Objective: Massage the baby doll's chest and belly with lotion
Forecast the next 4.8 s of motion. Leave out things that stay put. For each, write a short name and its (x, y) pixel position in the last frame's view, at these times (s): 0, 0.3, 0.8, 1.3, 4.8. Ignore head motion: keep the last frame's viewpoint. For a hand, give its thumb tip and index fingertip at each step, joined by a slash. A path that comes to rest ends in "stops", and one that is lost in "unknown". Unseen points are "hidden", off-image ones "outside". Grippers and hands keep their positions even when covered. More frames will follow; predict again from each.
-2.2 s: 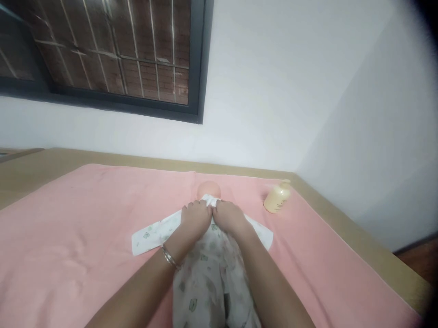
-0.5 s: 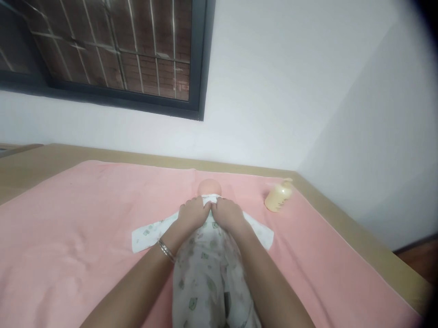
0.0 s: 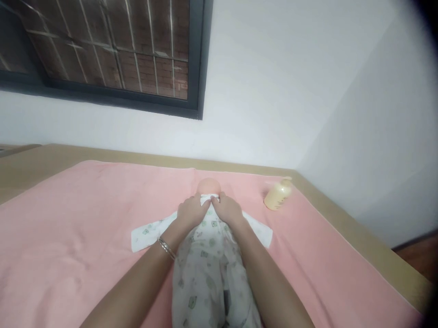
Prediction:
right hand: (213, 197)/(218, 199) (216, 194)/(218, 201) (217, 194)/(218, 201) (217, 194)/(219, 201) (202, 210)/(193, 206)

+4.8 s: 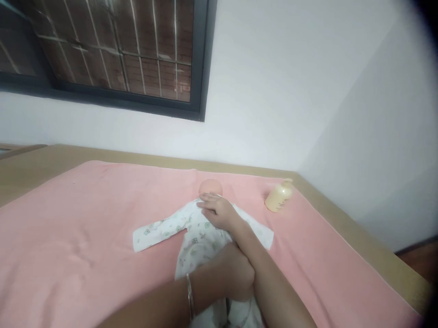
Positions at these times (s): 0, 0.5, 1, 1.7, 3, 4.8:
right hand: (204, 211)/(195, 206) (203, 212)/(195, 211) (234, 190)/(226, 182) (298, 190)/(302, 175) (287, 186)/(282, 176) (194, 218)/(198, 178)

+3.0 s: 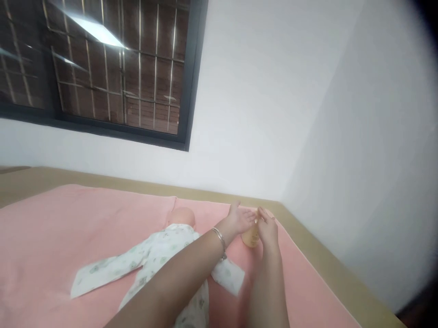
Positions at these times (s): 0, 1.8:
left hand: (242, 201)/(251, 212) (138, 217)/(163, 207)
right hand: (260, 218)/(256, 208) (130, 255)/(145, 210)

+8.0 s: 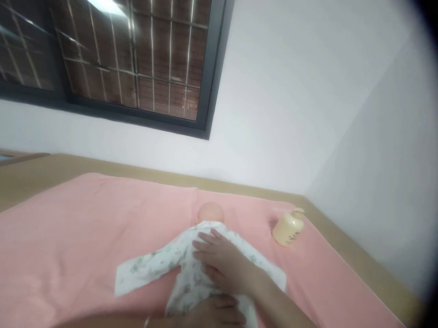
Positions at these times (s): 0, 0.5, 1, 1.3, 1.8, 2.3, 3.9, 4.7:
baby doll in white patterned onesie: (208, 274) (208, 276) (208, 276) (208, 276) (209, 275) (209, 275) (210, 298) (206, 282)
right hand: (208, 267)/(193, 257) (219, 257)/(206, 244) (211, 260)/(202, 233) (222, 263)/(211, 235) (211, 259)/(199, 238) (205, 277)/(190, 264) (225, 256)/(217, 241) (218, 228)/(219, 232)

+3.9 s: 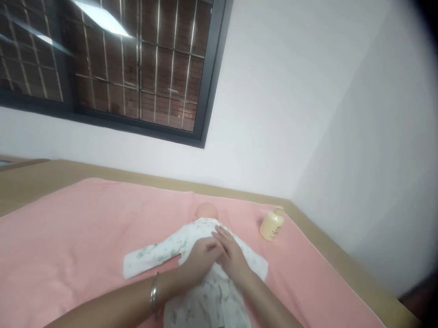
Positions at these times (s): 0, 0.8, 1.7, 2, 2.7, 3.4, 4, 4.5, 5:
baby doll in white patterned onesie: (205, 272) (201, 266) (207, 261) stops
left hand: (216, 244)/(219, 255) (202, 225)/(197, 230) (204, 229)/(199, 232) (206, 228)/(199, 232) (208, 229)/(201, 231) stops
right hand: (217, 244)/(211, 233) (212, 223)/(213, 228) (216, 222)/(216, 232) (214, 224)/(214, 234) (214, 228)/(213, 235) (216, 223)/(215, 232) (215, 224)/(215, 234) (216, 232)/(216, 239) (216, 231)/(215, 238)

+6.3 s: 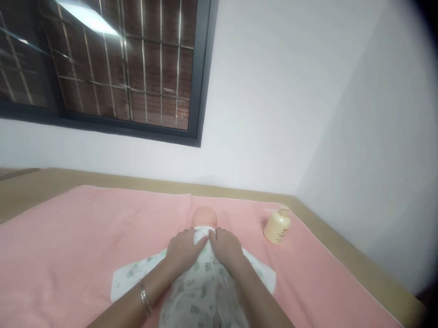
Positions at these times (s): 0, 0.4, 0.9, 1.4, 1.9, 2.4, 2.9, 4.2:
left hand: (206, 234)/(197, 239) (206, 235)/(198, 240) (201, 244)/(196, 245) (204, 247)/(198, 246) (207, 242)/(199, 242) (201, 242)/(198, 243) (200, 254)/(200, 250) (204, 243)/(198, 241)
right hand: (212, 229)/(216, 237) (214, 237)/(214, 245) (214, 231)/(214, 242) (215, 238)/(215, 245) (214, 235)/(215, 247) (215, 249)/(215, 250) (212, 235)/(214, 240) (213, 244)/(213, 245)

